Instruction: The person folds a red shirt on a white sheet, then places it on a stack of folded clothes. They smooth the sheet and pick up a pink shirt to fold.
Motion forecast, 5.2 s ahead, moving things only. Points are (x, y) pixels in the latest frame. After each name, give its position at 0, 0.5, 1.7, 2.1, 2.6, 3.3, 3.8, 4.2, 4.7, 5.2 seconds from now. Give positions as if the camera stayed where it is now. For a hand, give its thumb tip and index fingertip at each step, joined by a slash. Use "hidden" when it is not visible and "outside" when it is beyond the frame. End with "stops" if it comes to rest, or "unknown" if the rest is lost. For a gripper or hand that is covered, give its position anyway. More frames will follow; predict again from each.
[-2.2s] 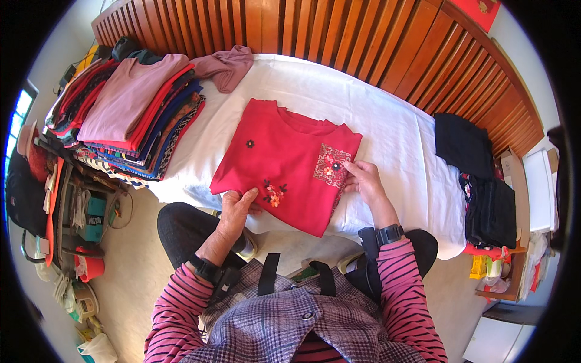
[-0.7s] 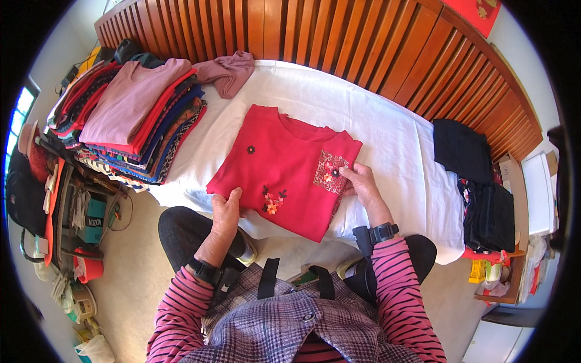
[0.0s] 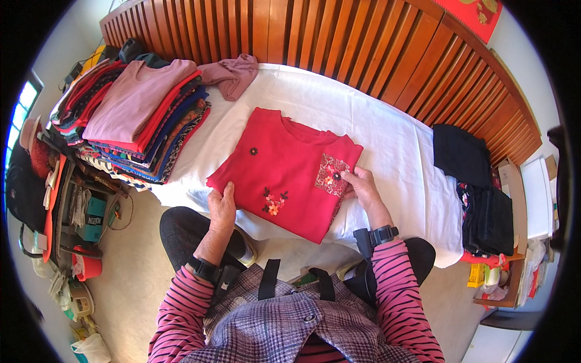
red shirt with embroidered flowers: (288, 174) (289, 172) (290, 172) (291, 172) (292, 175) (292, 174) (295, 172) (290, 164) (249, 115) (133, 67)
left hand: (230, 182)/(233, 177) (229, 177)/(233, 172) (220, 161)/(207, 150) (251, 143)/(237, 134) (255, 140)/(251, 135) (262, 133)/(252, 128) (260, 133)/(256, 126) (250, 121)/(257, 110) (188, 77)/(199, 54) (83, 36)/(92, 19)
right hand: (342, 171)/(339, 171) (343, 171)/(340, 170) (345, 169)/(343, 170) (342, 166)/(342, 171) (341, 166)/(340, 168) (341, 167)/(340, 166) (339, 165)/(339, 163) (350, 156)/(344, 153) (340, 98)/(335, 99) outside

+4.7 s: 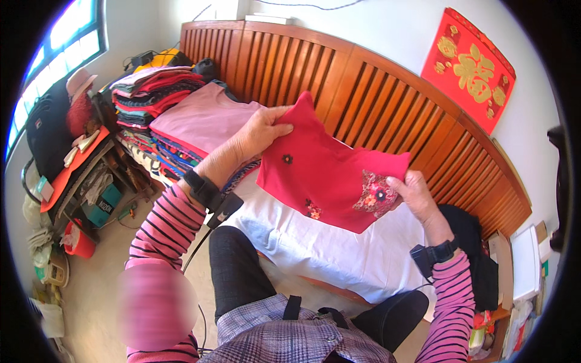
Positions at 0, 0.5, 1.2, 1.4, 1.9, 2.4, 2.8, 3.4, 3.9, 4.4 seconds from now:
red shirt with embroidered flowers: (327, 172) (260, 99) (209, 110) (212, 114) (220, 127) (221, 130) (222, 132) (219, 128) (215, 120) (209, 115)
left hand: (291, 128)/(302, 114) (215, 38)/(224, 27) (186, 57)/(192, 46) (192, 62)/(196, 50) (193, 84)/(201, 74) (196, 93)/(193, 83) (196, 95)/(188, 91) (182, 107)/(178, 109) (179, 119)/(168, 121) (163, 105)/(158, 108)
right hand: (388, 176)/(382, 176) (334, 74)/(327, 78) (245, 82)/(244, 81) (251, 93)/(253, 89) (258, 110)/(264, 110) (263, 111)/(270, 117) (270, 108)/(277, 121) (238, 147)/(239, 136) (240, 150)/(235, 141) (228, 143)/(226, 136)

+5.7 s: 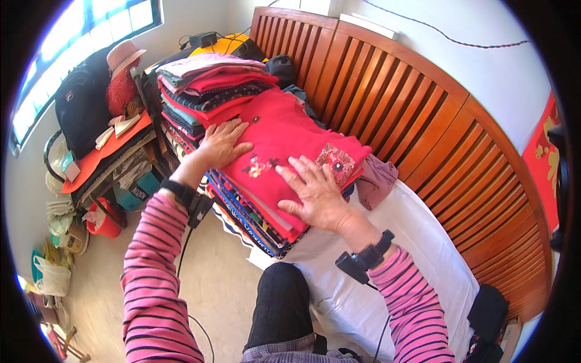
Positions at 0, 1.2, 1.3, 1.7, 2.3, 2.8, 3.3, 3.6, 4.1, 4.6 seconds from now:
left hand: (251, 145)/(246, 120) (281, 111)/(272, 94) (282, 123)/(274, 103) (282, 127)/(275, 104) (276, 139)/(269, 117) (278, 169)/(278, 145) (222, 137)/(207, 128) (221, 134)/(207, 128) (220, 125)/(213, 117) (219, 122)/(211, 118)
right hand: (280, 204)/(282, 165) (289, 180)/(304, 151) (290, 182)/(305, 151) (290, 182)/(305, 151) (327, 174)/(345, 151) (343, 274)/(346, 252) (305, 214)/(304, 199) (306, 197)/(309, 193) (297, 214)/(296, 202) (302, 214)/(295, 201)

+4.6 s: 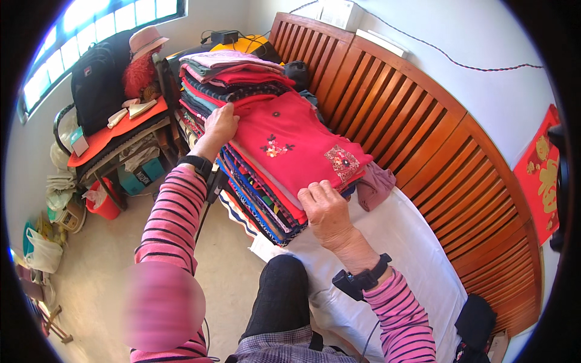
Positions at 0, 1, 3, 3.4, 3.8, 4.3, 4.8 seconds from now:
left hand: (237, 115)/(229, 110) (260, 126)/(253, 114) (329, 274)/(338, 260) (318, 282)/(319, 262) (317, 270)/(309, 253) (313, 258)/(310, 251) (314, 260)/(311, 256)
right hand: (310, 204)/(305, 191) (294, 227)/(299, 188) (373, 335)/(376, 321) (384, 338)/(390, 325) (385, 337)/(392, 328) (394, 342)/(401, 337) (392, 342)/(401, 336)

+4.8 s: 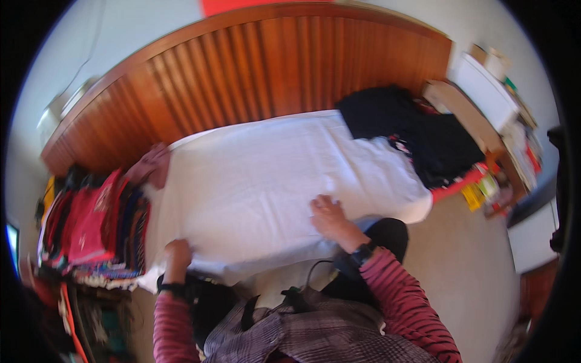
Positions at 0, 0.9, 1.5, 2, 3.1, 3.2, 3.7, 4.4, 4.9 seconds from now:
left hand: (186, 250)/(184, 249) (192, 255)/(191, 252) (195, 254)/(192, 250) (197, 252)/(193, 248) (198, 252)/(193, 248) (198, 254)/(193, 250) (184, 246)/(181, 244) (174, 236)/(172, 236) (174, 233)/(173, 236)
right hand: (314, 220)/(315, 206) (315, 215)/(314, 205) (313, 211)/(312, 204) (313, 208)/(311, 202) (312, 209)/(310, 202) (311, 211)/(310, 202) (302, 210)/(304, 185) (314, 206)/(312, 183) (316, 207)/(314, 193)

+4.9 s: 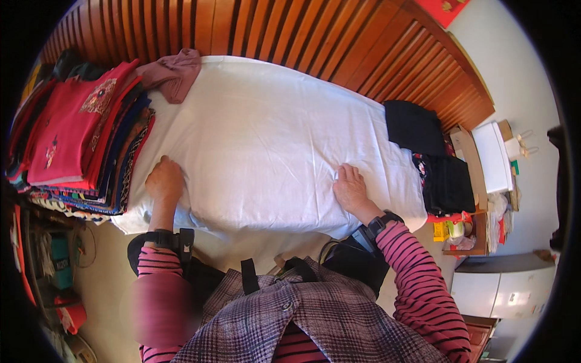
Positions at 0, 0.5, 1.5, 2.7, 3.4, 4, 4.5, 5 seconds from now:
small wooden stool with patterned cushion: hidden hidden (283, 298) (283, 298) (283, 298) (283, 298) (285, 304) (297, 318)
left hand: (171, 163)/(167, 166) (170, 166)/(166, 168) (162, 157)/(163, 161) (172, 163)/(168, 166) (181, 213)/(166, 194) (180, 206)/(166, 194) (302, 306)/(283, 284) (310, 320)/(311, 307)
right hand: (336, 186)/(339, 172) (354, 213)/(357, 209) (359, 231)/(358, 226) (354, 230)/(360, 222) (279, 187)/(292, 178) (283, 187)/(296, 176) stops

